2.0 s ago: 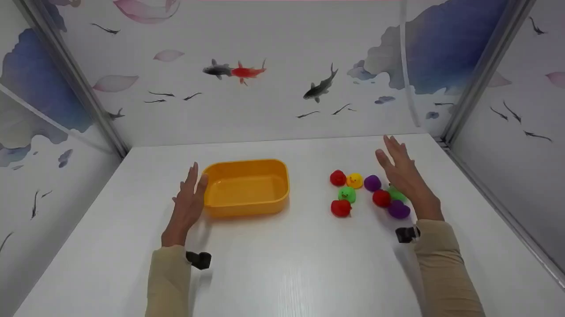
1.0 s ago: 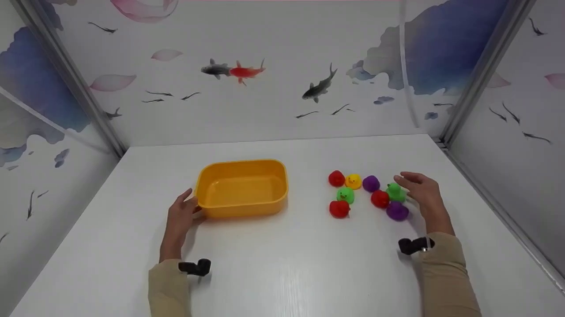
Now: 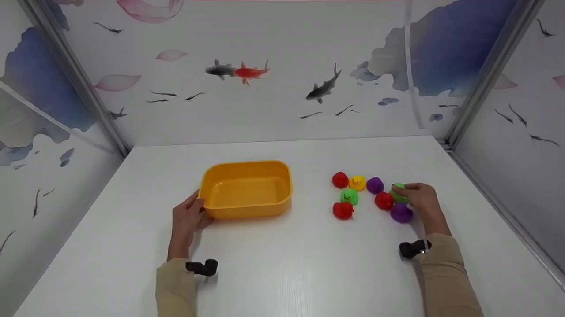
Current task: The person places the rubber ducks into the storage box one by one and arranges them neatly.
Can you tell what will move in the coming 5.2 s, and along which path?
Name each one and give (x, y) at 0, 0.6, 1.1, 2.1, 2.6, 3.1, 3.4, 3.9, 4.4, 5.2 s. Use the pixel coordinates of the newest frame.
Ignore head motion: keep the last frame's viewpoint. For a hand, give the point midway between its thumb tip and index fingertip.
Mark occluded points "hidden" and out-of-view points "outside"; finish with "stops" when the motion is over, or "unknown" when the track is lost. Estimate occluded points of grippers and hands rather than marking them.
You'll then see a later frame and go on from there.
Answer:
green rubber duck: (399, 193) (393, 178) (385, 174) (343, 175) (312, 161) (289, 163) (274, 161) (249, 168) (237, 182) (234, 188)
right hand: (401, 186) (397, 172) (387, 169) (347, 171) (317, 160) (293, 162) (279, 160) (252, 167) (242, 180) (239, 185)

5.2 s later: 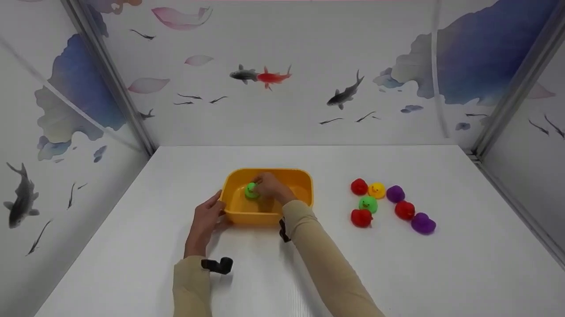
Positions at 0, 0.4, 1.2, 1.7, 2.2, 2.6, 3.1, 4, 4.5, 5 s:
purple rubber duck: (423, 224) (423, 224) (423, 224) (423, 224) (423, 224) (423, 224) (423, 224) (423, 223) (423, 221) (420, 205)
right hand: (258, 188) (256, 187) (280, 179) (330, 174) (376, 181) (401, 184) (422, 200) (420, 219) (419, 218) (416, 202)

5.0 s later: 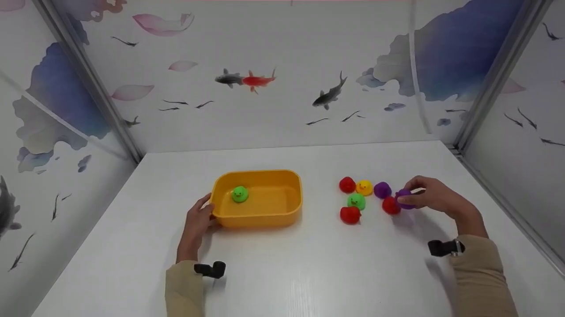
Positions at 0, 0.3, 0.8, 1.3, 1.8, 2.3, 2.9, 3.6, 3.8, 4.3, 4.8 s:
purple rubber duck: (404, 199) (397, 190) (373, 189) (342, 180) (325, 174) (302, 174) (277, 183) (263, 186) (260, 186) (256, 191) (255, 193)
right hand: (402, 196) (394, 187) (370, 186) (343, 176) (326, 171) (305, 171) (279, 181) (266, 185) (263, 184) (259, 189) (259, 189)

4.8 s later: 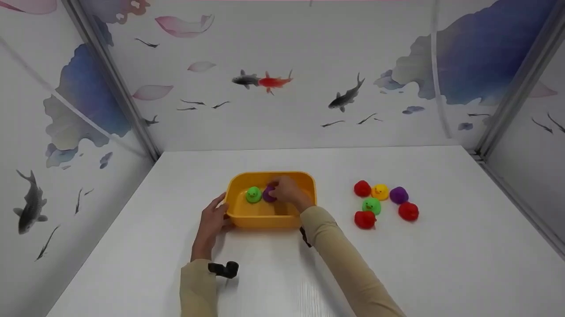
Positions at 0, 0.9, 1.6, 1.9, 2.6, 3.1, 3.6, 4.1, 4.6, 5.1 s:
yellow rubber duck: (380, 192) (380, 192) (380, 192) (380, 192) (380, 192) (380, 192) (380, 192) (381, 191) (379, 190) (378, 177)
right hand: (273, 190) (298, 181) (347, 164) (370, 160) (407, 164) (387, 179) (383, 184) (382, 189) (384, 189) (381, 178)

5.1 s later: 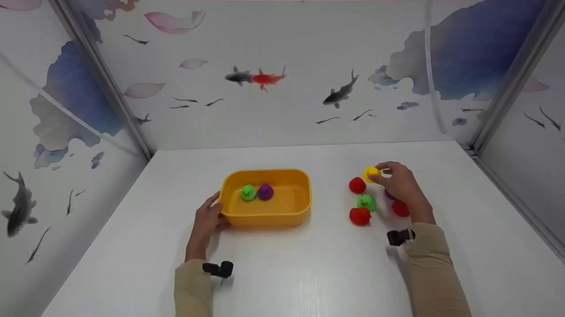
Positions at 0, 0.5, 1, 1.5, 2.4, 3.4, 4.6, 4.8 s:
yellow rubber duck: (372, 174) (357, 173) (336, 175) (310, 172) (286, 182) (280, 190) stops
right hand: (375, 174) (362, 172) (342, 175) (316, 172) (290, 181) (284, 189) (295, 180) (307, 178)

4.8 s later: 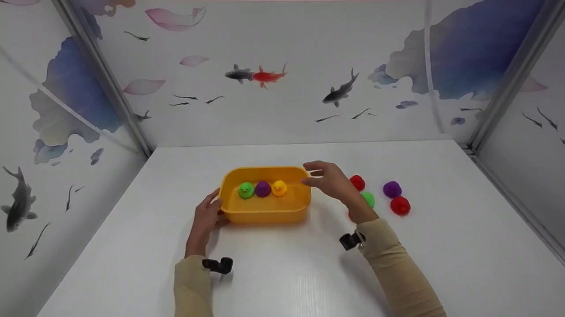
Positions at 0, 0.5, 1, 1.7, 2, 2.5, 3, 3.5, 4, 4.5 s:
green rubber duck: (367, 199) (367, 199) (367, 199) (367, 199) (365, 200) (364, 200) (363, 198) (359, 187) (351, 184) (339, 179)
right hand: (306, 175) (338, 172) (366, 179) (365, 191) (365, 194) (365, 198) (366, 197) (362, 188) (354, 184) (341, 178)

